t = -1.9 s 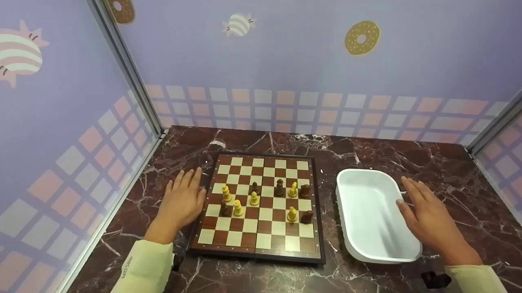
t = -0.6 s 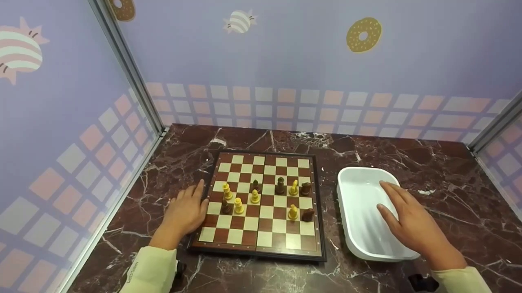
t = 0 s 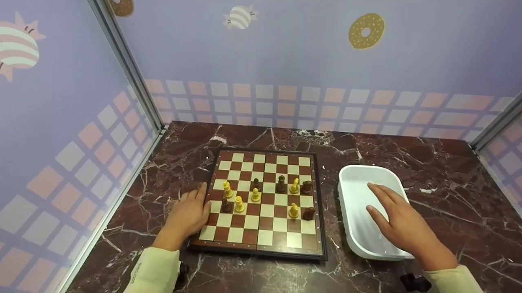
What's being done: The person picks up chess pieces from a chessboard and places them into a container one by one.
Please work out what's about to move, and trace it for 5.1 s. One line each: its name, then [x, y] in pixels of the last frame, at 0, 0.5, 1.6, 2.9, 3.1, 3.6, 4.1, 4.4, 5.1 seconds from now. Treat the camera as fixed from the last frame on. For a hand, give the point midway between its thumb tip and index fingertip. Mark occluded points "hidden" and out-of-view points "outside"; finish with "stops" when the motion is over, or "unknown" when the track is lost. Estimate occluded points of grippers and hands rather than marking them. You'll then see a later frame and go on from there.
right hand: [364, 193] [354, 195] [334, 201] [322, 200] [322, 200] [318, 202] [310, 203] [308, 204] [304, 207]

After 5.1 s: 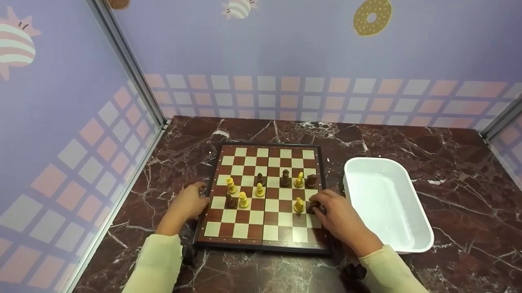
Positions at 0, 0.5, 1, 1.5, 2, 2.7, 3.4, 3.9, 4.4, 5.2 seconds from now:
dark brown chess knight: [312, 208] [313, 208] [314, 207] [319, 203] [328, 200] [348, 196] [362, 197] [367, 198] [364, 206] [368, 218]
right hand: [309, 201] [310, 203] [312, 200] [316, 197] [326, 193] [345, 189] [358, 189] [363, 191] [365, 194] [359, 190]

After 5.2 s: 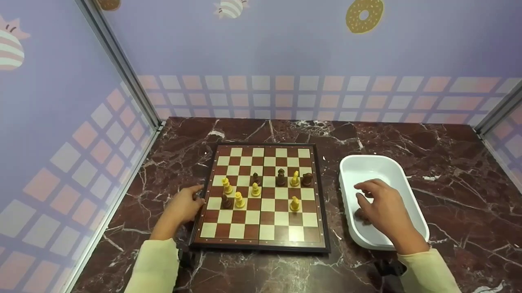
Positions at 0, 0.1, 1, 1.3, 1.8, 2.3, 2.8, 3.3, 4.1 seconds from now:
right hand: [354, 188] [352, 188] [339, 187] [334, 189] [325, 190] [318, 190] [307, 192] [296, 193] [289, 199]

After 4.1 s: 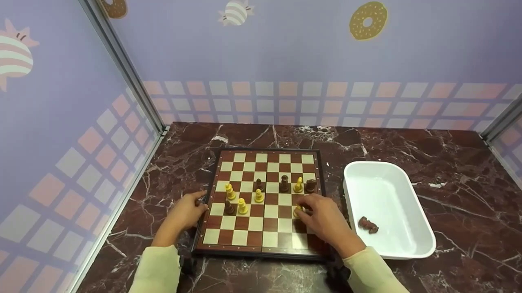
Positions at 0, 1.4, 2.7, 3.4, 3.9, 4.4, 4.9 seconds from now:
yellow chess bishop: [299, 212] [304, 209] [328, 203] [349, 199] [361, 197] [365, 201] [369, 208]
right hand: [292, 205] [299, 202] [327, 197] [349, 191] [361, 192] [363, 194] [366, 199]

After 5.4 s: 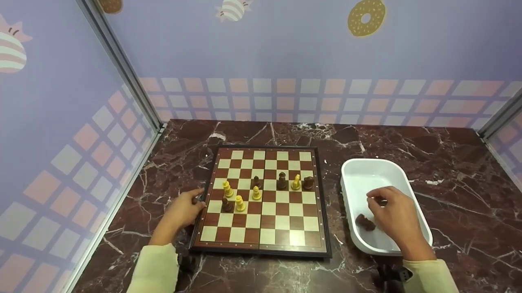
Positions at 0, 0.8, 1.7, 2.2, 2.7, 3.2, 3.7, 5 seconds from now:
right hand: [367, 194] [358, 189] [346, 185] [337, 183] [328, 180] [317, 176] [310, 175] [304, 174]

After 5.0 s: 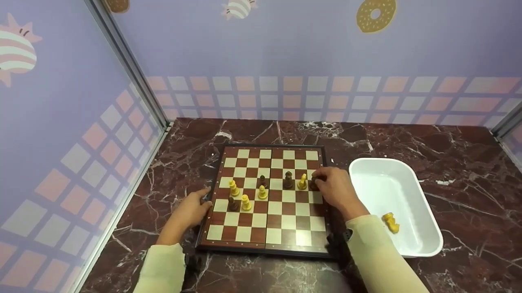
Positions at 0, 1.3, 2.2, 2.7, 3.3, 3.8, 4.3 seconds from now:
dark brown chess knight: [314, 183] [324, 182] [337, 184] [344, 187] [354, 188] [362, 185] [367, 185]
right hand: [311, 174] [322, 172] [336, 176] [345, 178] [356, 178] [364, 176] [368, 176]

